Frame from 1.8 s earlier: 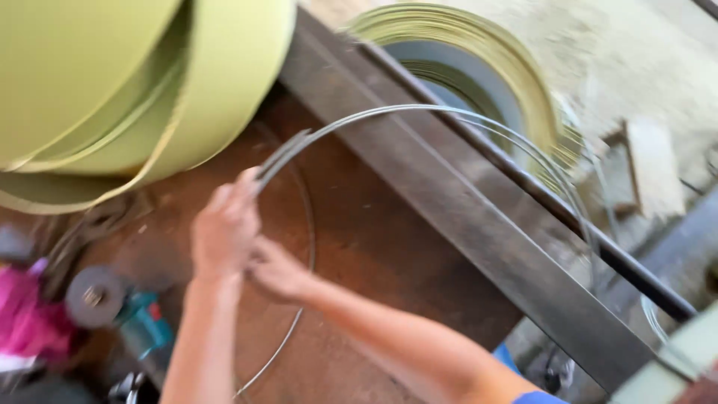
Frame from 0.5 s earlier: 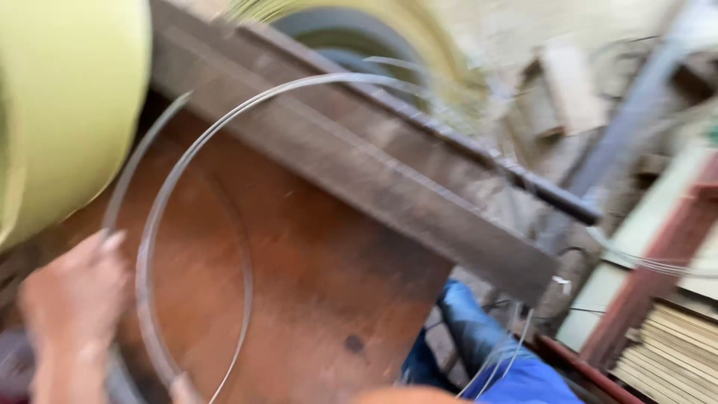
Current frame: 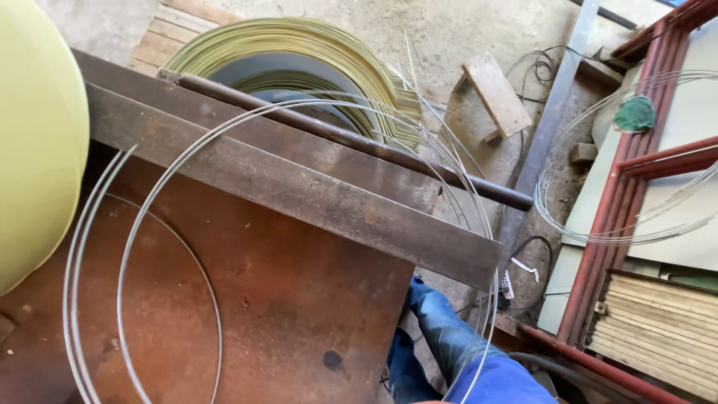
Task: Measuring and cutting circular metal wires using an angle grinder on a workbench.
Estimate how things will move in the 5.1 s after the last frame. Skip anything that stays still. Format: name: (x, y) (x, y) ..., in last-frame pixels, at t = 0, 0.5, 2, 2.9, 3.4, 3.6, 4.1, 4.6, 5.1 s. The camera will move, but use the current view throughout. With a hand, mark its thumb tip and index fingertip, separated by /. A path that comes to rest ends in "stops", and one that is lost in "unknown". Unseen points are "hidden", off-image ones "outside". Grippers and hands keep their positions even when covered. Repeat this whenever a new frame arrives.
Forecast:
coil of silver wire: (147, 225) (141, 264) outside outside outside outside outside outside outside

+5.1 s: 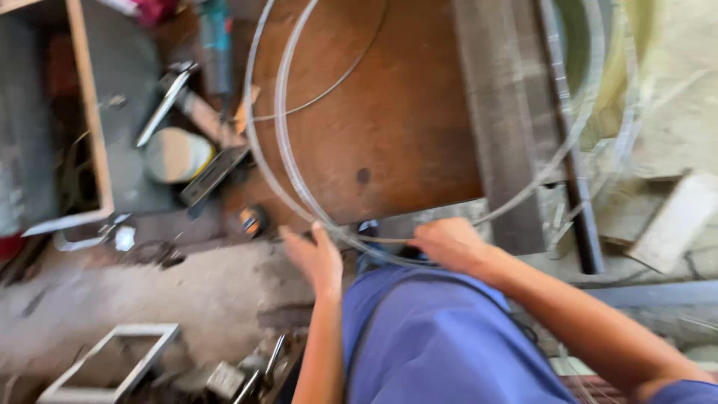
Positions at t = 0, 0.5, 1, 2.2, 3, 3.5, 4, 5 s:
teal angle grinder: (215, 39) (215, 39) (215, 39) (200, 52) (458, 41) outside (668, 216) (626, 160)
coil of silver wire: (287, 163) (272, 153) (280, 177) (317, 128) (241, 133) (257, 142) (260, 148) (296, 218)
left hand: (321, 221)/(312, 217) (508, 196)/(497, 205) (512, 187)/(504, 193) (399, 152)/(401, 158) (465, 168)/(463, 176) (514, 189)/(508, 194) (518, 184)/(508, 193) (510, 182)/(504, 186)
right hand: (409, 246)/(425, 247) (420, 251)/(421, 247) (421, 241)/(420, 235) (189, 100)/(224, 88) (445, 31)/outside outside (682, 192)/(647, 210) (617, 191)/(617, 172)

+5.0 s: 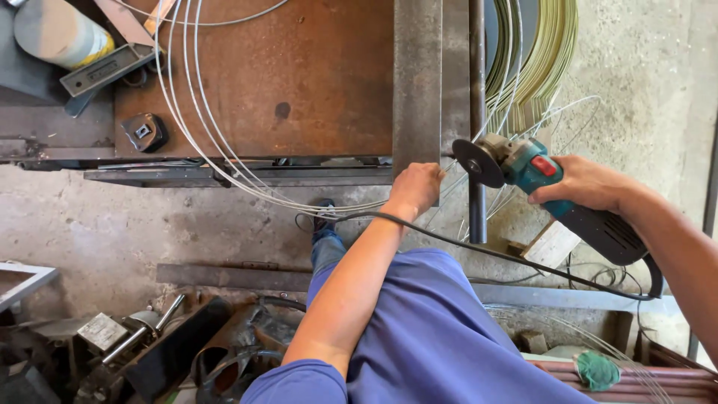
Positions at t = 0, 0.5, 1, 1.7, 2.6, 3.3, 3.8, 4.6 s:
teal angle grinder: (547, 180) (546, 177) (547, 177) (543, 168) (547, 180) (546, 180) (543, 178) (535, 191)
coil of silver wire: (215, 140) (214, 144) (213, 145) (208, 142) (209, 141) (210, 140) (205, 142) (202, 146)

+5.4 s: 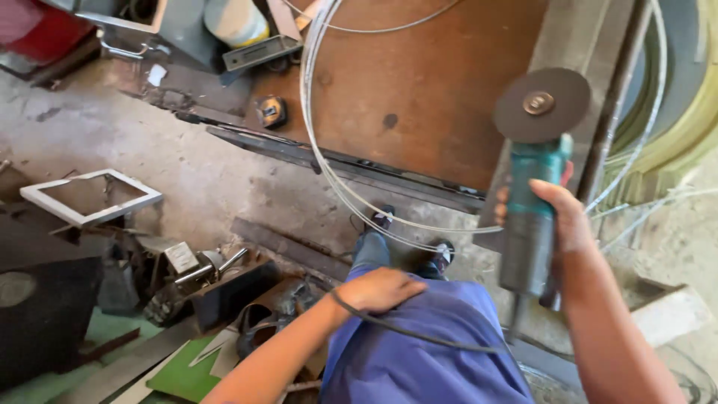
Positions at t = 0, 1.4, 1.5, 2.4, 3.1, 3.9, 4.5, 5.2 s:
teal angle grinder: (536, 180) (156, 93) (154, 110) (120, 65) (140, 71) (235, 63) (235, 63) hidden
coil of silver wire: (311, 135) (311, 135) (311, 135) (311, 135) (311, 135) (311, 135) (340, 40) outside
left hand: (426, 295)/(414, 289) (228, 167)/(202, 135) (232, 171)/(202, 155) (195, 79)/(166, 105) (199, 76)/(184, 107) (452, 199)/(447, 193) (337, 197)/(344, 204) (248, 13)/(271, 11)
right hand: (536, 186)/(512, 182) (374, 165)/(374, 169) (382, 162)/(382, 167) (238, 106)/(244, 104) (347, 141)/(351, 140) (644, 247)/(636, 245) (428, 256)/(440, 246) (466, 306)/(501, 317)

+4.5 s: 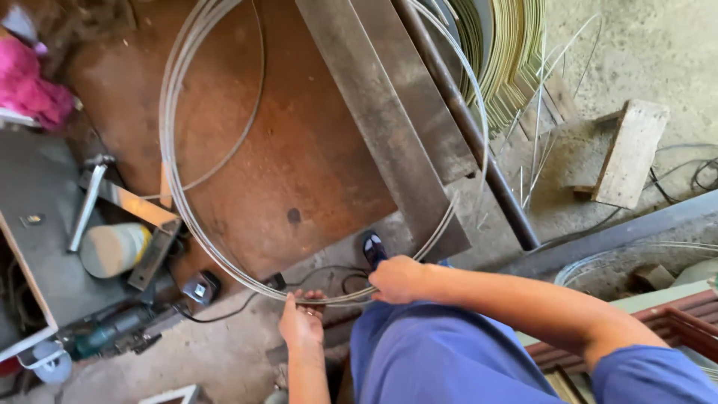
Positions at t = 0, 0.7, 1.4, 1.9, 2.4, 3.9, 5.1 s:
coil of silver wire: (179, 202) (211, 75) (211, 75) (211, 75) (211, 75) (211, 75) (199, 234)
bunch of cut wire rings: hidden (238, 390) outside outside (562, 105) hidden hidden
left hand: (290, 293)/(299, 292) (68, 305)/(81, 291) outside (651, 199)/(651, 181) (270, 333)/(271, 334) (292, 318)/(289, 320) (250, 277)/(259, 275)
right hand: (377, 296)/(382, 278) (388, 371)/(418, 358) outside/(671, 219) outside/(707, 111) (552, 107)/(546, 113) unknown

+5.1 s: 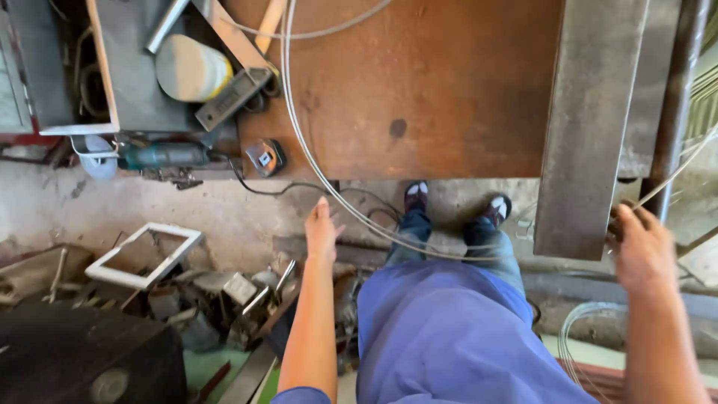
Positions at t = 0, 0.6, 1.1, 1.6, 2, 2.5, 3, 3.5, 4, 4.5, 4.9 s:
coil of silver wire: (301, 140) (293, 88) (300, 51) (297, 94) (292, 122) (306, 108) (296, 102) (302, 98) (315, 92) (312, 103) (304, 100)
left hand: (320, 201)/(326, 202) (323, 183)/(340, 192) (317, 149)/(332, 161) (510, 257)/(500, 248) (532, 251)/(532, 249) (389, 223)/(385, 234) (392, 228)/(394, 222) (413, 245)/(417, 236) (437, 239)/(446, 225) (397, 204)/(412, 206) (405, 204)/(422, 205)
right hand: (628, 211)/(619, 209) outside/(707, 197) outside (691, 204)/(680, 202) (652, 212)/(638, 208) (626, 228)/(615, 224) (596, 226)/(591, 221) (556, 272)/(573, 254) (528, 262)/(524, 249) (564, 248)/(553, 246) (547, 236)/(536, 239)

